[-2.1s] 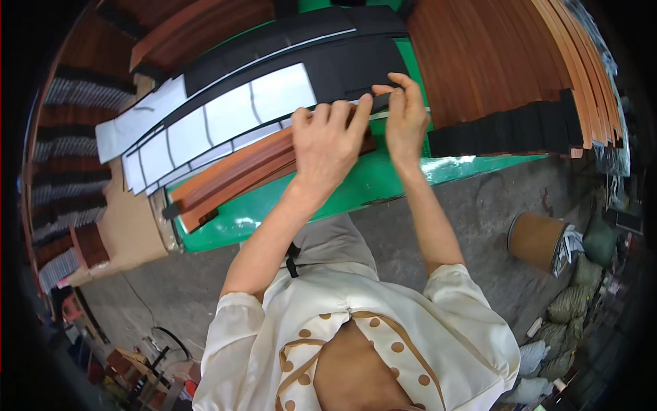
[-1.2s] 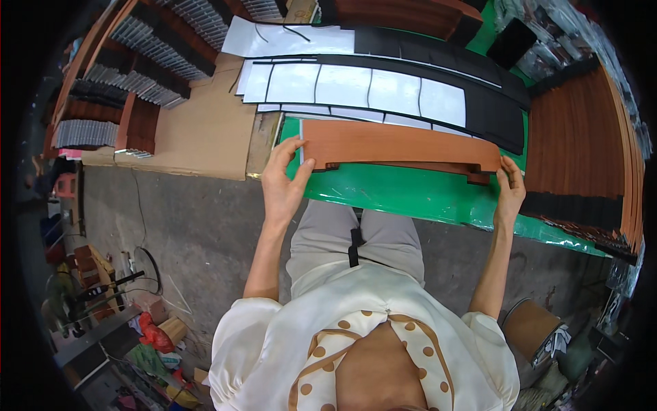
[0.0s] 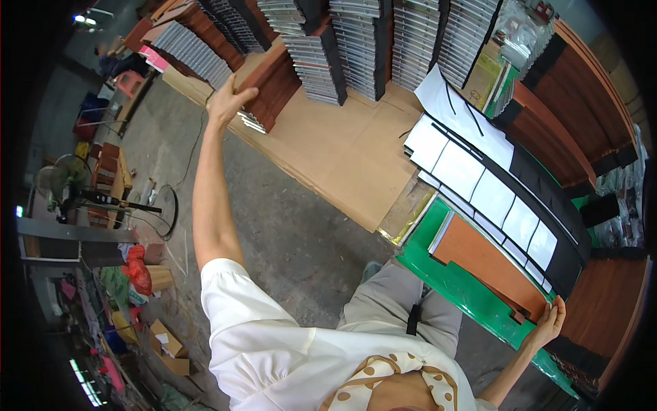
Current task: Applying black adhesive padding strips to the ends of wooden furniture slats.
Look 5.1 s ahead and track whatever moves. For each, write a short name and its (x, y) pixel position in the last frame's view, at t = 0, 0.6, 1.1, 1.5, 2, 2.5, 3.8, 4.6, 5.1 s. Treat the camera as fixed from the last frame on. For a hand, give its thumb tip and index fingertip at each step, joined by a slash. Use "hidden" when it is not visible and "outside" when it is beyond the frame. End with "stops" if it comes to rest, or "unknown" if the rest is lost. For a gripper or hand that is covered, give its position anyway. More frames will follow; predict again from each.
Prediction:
reddish-brown wooden slat: (261, 70) (276, 178) (514, 293) (516, 282) stops
black adhesive pad: hidden hidden hidden hidden hidden (504, 140) (526, 222) (496, 258) (485, 254)
left hand: (253, 91)/(233, 78) (227, 269)/(238, 246) (454, 287)/(455, 263) (453, 257)/(462, 234) (490, 173)/(498, 157) (493, 175)/(495, 157) (519, 218)/(517, 212) (456, 245)/(469, 225) (470, 259)/(478, 241)
right hand: (558, 308)/(561, 299) (479, 293)/(477, 288) (526, 305)/(533, 294) (521, 298)/(534, 282) (524, 178)/(522, 172) (508, 149)/(507, 145) (535, 223)/(521, 212) (493, 275)/(496, 258) (485, 267)/(493, 251)

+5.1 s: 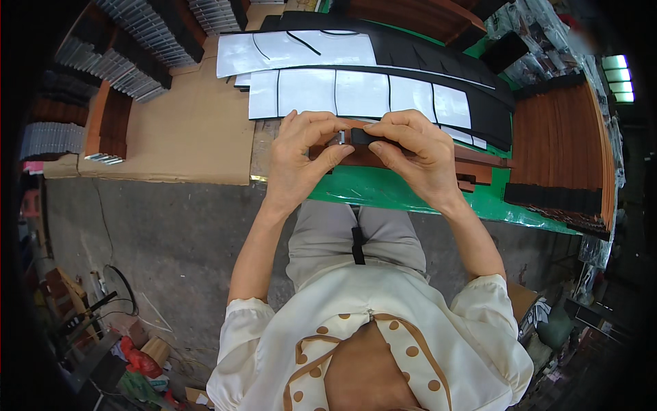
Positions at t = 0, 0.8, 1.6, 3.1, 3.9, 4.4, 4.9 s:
reddish-brown wooden slat: (429, 150) (428, 150) (443, 151) (469, 159) stops
left hand: (350, 152)/(347, 128) (351, 152)/(345, 131) (328, 144)/(344, 132) (410, 127)/(439, 120) stops
right hand: (374, 151)/(369, 129) (371, 151)/(364, 130) (372, 155)/(365, 140) (464, 128)/(457, 123) (467, 132)/(462, 119) stops

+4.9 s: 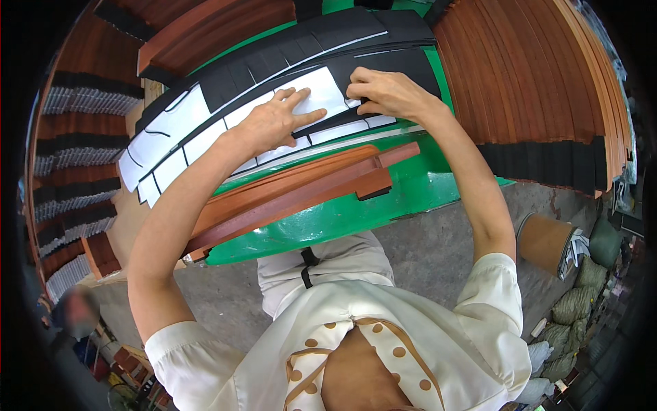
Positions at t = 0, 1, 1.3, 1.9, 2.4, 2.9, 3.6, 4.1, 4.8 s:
reddish-brown wooden slat: (303, 198) (303, 198) (303, 198) (303, 198) (285, 195) (286, 196) (288, 197) (289, 198) (283, 195)
black adhesive pad: (360, 99) (395, 142) (370, 176) (389, 214) (391, 150) (387, 152) (385, 152) (392, 147) (391, 143)
left hand: (289, 144)/(323, 114) (373, 169)/(365, 153) (336, 187)/(336, 189) (358, 228)/(352, 208) (374, 163)/(366, 149) (374, 164)/(365, 150) (375, 166)/(372, 150) (376, 163)/(369, 147) (362, 165)/(379, 148)
right hand: (362, 112)/(353, 98) (426, 126)/(422, 131) (427, 166)/(427, 136) (400, 220)/(401, 206) (405, 157)/(400, 142) (402, 156)/(399, 140) (399, 155)/(394, 136) (408, 147)/(405, 132) (408, 126)/(400, 106)

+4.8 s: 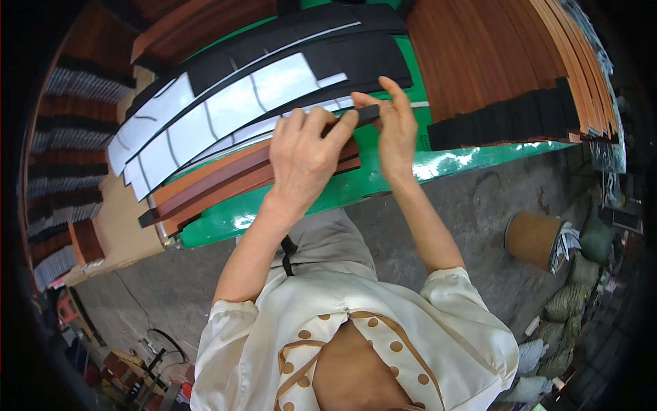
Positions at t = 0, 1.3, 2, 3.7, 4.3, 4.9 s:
reddish-brown wooden slat: (261, 161) (234, 169) stops
reddish-brown wooden slat: (75, 244) (75, 244) (72, 236) (213, 174) stops
left hand: (337, 132)/(353, 115) (135, 234)/(120, 226) (75, 251)/(77, 246) (160, 150)/(156, 127) (205, 118)/(204, 94) unknown
right hand: (384, 99)/(377, 83) (436, 117)/(436, 100) (377, 107)/(366, 106) (238, 91)/(211, 79) (221, 83)/(213, 88) (229, 81)/(211, 88)

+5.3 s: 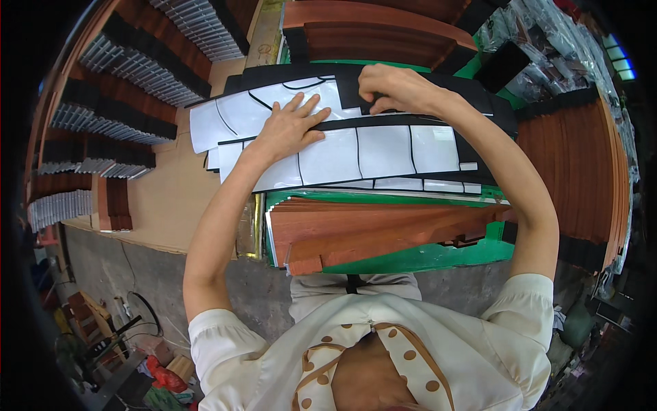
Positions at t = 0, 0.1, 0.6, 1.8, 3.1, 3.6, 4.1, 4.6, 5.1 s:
reddish-brown wooden slat: (400, 238) (400, 238) (400, 238) (398, 229) (398, 233) (408, 225) (429, 230) stops
black adhesive pad: (366, 106) (372, 101) (349, 210) (325, 256) (309, 253) (305, 256) (313, 268) stops
black adhesive pad: hidden hidden hidden hidden hidden hidden (484, 165) (453, 150) (499, 132)
white backing sheet with black pads: (374, 152) (374, 152) (374, 152) (374, 152) (374, 152) (374, 152) (374, 152) (389, 146) (419, 151)
left hand: (321, 137)/(325, 112) (314, 128)/(320, 104) (325, 218)/(321, 213) (298, 260)/(281, 235) (299, 253)/(290, 241) (286, 253)/(292, 247) (354, 197)/(371, 164) (392, 182)/(419, 171) (420, 149)/(429, 140)
right hand: (372, 113)/(374, 99) (369, 110)/(375, 96) (364, 207)/(362, 208) (339, 259)/(330, 247) (329, 253)/(316, 238) (323, 257)/(312, 252) (504, 156)/(500, 147) (457, 160)/(455, 149) (504, 132)/(494, 127)

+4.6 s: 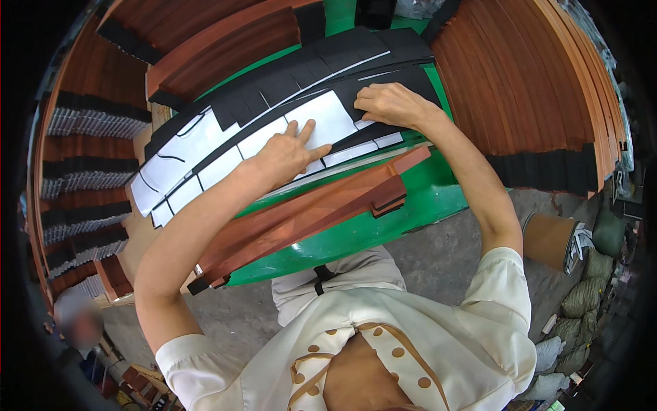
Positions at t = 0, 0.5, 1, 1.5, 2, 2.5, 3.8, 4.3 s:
reddish-brown wooden slat: (316, 218) (316, 218) (316, 218) (316, 218) (299, 216) stops
black adhesive pad: (361, 110) (390, 67) (386, 125) (417, 145) (394, 151) (395, 156) stops
left hand: (303, 171)/(328, 148) (300, 132)/(311, 117) (389, 143)/(374, 130) (390, 183)/(380, 145) (385, 172)/(377, 161) stops
right hand: (369, 119)/(360, 108) (393, 64)/(383, 65) (413, 135)/(415, 131) (427, 161)/(424, 144) (414, 158)/(406, 145) (413, 160)/(405, 147) (420, 156)/(413, 137) (419, 153)/(413, 139)

